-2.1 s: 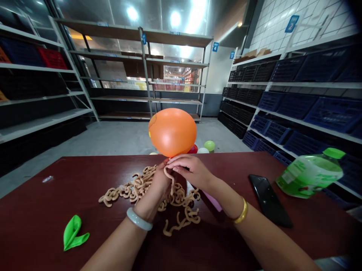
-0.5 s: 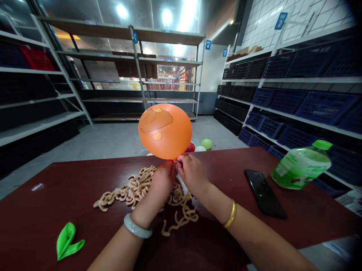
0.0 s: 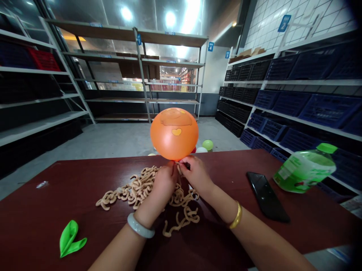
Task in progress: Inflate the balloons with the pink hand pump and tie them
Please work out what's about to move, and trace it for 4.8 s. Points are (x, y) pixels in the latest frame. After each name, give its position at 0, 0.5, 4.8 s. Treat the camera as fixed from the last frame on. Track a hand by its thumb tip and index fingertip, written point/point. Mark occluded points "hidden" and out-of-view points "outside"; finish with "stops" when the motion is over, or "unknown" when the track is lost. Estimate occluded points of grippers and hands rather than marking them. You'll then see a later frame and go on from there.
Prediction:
green balloon: (70, 240) (70, 240) (133, 163)
left hand: (175, 165)/(175, 171) (175, 164)/(176, 168) (166, 154)/(170, 151)
right hand: (180, 165)/(179, 166) (177, 166)/(178, 165) (144, 158)/(142, 160)

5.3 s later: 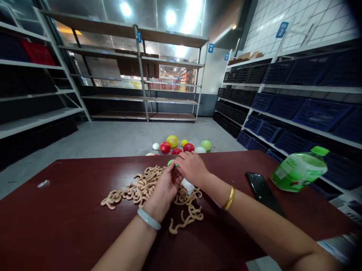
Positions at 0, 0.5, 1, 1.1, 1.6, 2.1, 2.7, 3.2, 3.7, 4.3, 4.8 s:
green balloon: (171, 163) (152, 156) (149, 158) (150, 157) (156, 156) (161, 152) (158, 151) (160, 153) (154, 155) (114, 147) (147, 144)
pink hand pump: (214, 200) (209, 186) (200, 185) (200, 185) (198, 183) (197, 177) (198, 184) (199, 183) (193, 177) stops
left hand: (176, 160)/(177, 160) (157, 153)/(159, 150) (152, 153)/(155, 149) (153, 153)/(156, 148) (163, 153)/(166, 153) (174, 153)/(174, 153) (164, 150)/(167, 151) (172, 154)/(171, 155) (166, 153)/(165, 156) (135, 148)/(136, 150) (168, 153)/(167, 152)
right hand: (175, 165)/(176, 164) (198, 185)/(206, 182) (189, 188)/(193, 182) (189, 188)/(193, 182) (186, 186)/(188, 179) (189, 181)/(190, 172) (187, 185)/(185, 179) (186, 184)/(186, 177) (185, 189)/(186, 171) (194, 188)/(194, 176) (186, 192)/(188, 181)

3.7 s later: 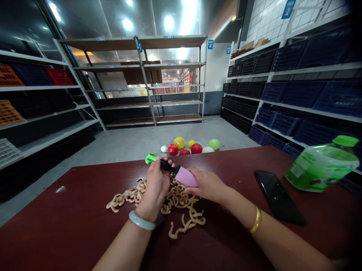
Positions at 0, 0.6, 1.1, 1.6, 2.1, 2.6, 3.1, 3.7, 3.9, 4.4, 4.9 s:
green balloon: (150, 158) (112, 153) (140, 148) (109, 154) (128, 153) (103, 157) (122, 159) (96, 163) (124, 160) (92, 163) (120, 167)
pink hand pump: (189, 179) (192, 178) (191, 180) (195, 181) (193, 181) (199, 178) (195, 175) (202, 171) (194, 174) (198, 171) (192, 176)
left hand: (162, 156)/(162, 159) (133, 153)/(133, 154) (162, 155)/(163, 154) (139, 155)/(135, 156) (157, 156)/(155, 159) (138, 155)/(134, 156) (160, 156)/(160, 160) (139, 154)/(135, 156) (159, 157)/(157, 159) (135, 155)/(131, 156) (163, 158)/(162, 161)
right hand: (185, 191)/(186, 173) (195, 190)/(196, 178) (186, 194)/(189, 183) (192, 195)/(192, 184) (191, 195)/(191, 184) (197, 193)/(197, 182) (190, 188)/(194, 174) (201, 181)/(203, 170) (196, 184)/(198, 173) (200, 180)/(201, 170) (191, 185)/(196, 174)

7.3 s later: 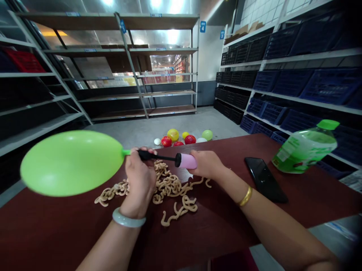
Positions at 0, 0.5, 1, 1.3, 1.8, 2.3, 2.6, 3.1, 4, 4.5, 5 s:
green balloon: (72, 163) (78, 162) (88, 164) (91, 158) (71, 167) (70, 170) (57, 161) (85, 156) (83, 157) (45, 157) (86, 161)
left hand: (139, 147)/(140, 149) (134, 146)/(136, 151) (143, 149)/(146, 154) (148, 150)/(153, 155) (133, 148)/(137, 152) (138, 148)/(142, 152) (118, 146)/(119, 150) (154, 151)/(156, 156) (154, 152)/(154, 158) (122, 147)/(119, 150) (150, 151)/(150, 154)
right hand: (190, 168)/(193, 159) (188, 169)/(192, 160) (191, 169)/(194, 161) (186, 171)/(190, 164) (192, 169)/(194, 162) (188, 170)/(191, 163) (193, 168)/(195, 160) (186, 173)/(189, 164) (185, 176)/(188, 166) (189, 173)/(191, 164) (186, 177)/(190, 167)

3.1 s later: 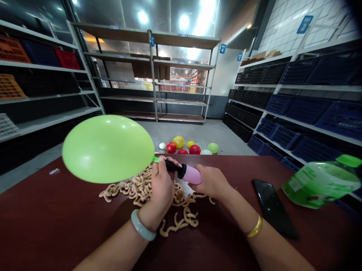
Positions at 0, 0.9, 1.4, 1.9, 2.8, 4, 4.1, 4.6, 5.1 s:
green balloon: (108, 149) (106, 149) (76, 144) (108, 154) (84, 158) (106, 132) (95, 123) (122, 126) (148, 125)
pink hand pump: (192, 175) (193, 176) (196, 174) (193, 177) (198, 175) (192, 176) (194, 177) (203, 176) (207, 178)
left hand: (167, 156)/(167, 160) (166, 157)/(165, 162) (137, 146)/(135, 149) (163, 155)/(162, 158) (152, 150)/(151, 152) (156, 150)/(159, 153) (148, 148)/(151, 151) (157, 146)/(158, 152) (174, 155)/(171, 159)
right hand: (191, 183)/(195, 174) (189, 186)/(194, 176) (194, 184)/(197, 175) (191, 187)/(195, 177) (196, 186)/(199, 175) (188, 189)/(192, 176) (190, 189)/(194, 177) (201, 189)/(208, 177) (202, 189)/(197, 170)

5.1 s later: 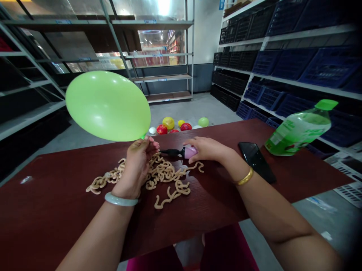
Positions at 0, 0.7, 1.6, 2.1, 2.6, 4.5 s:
green balloon: (108, 106) (113, 112) (137, 113) (139, 107) (161, 110) (140, 105)
pink hand pump: (192, 152) (203, 154) stops
beige string piece: hidden (176, 169) (170, 154) (183, 143) (174, 153) (149, 144)
left hand: (152, 136)/(151, 141) (151, 137)/(151, 141) (169, 142)/(168, 150) (164, 141)/(164, 148) (175, 145)/(177, 148) (158, 146)/(153, 148)
right hand: (190, 162)/(184, 146) (179, 167)/(180, 168) (174, 147)/(176, 149) (181, 135)/(184, 136) (175, 146)/(177, 149) (154, 138)/(161, 143)

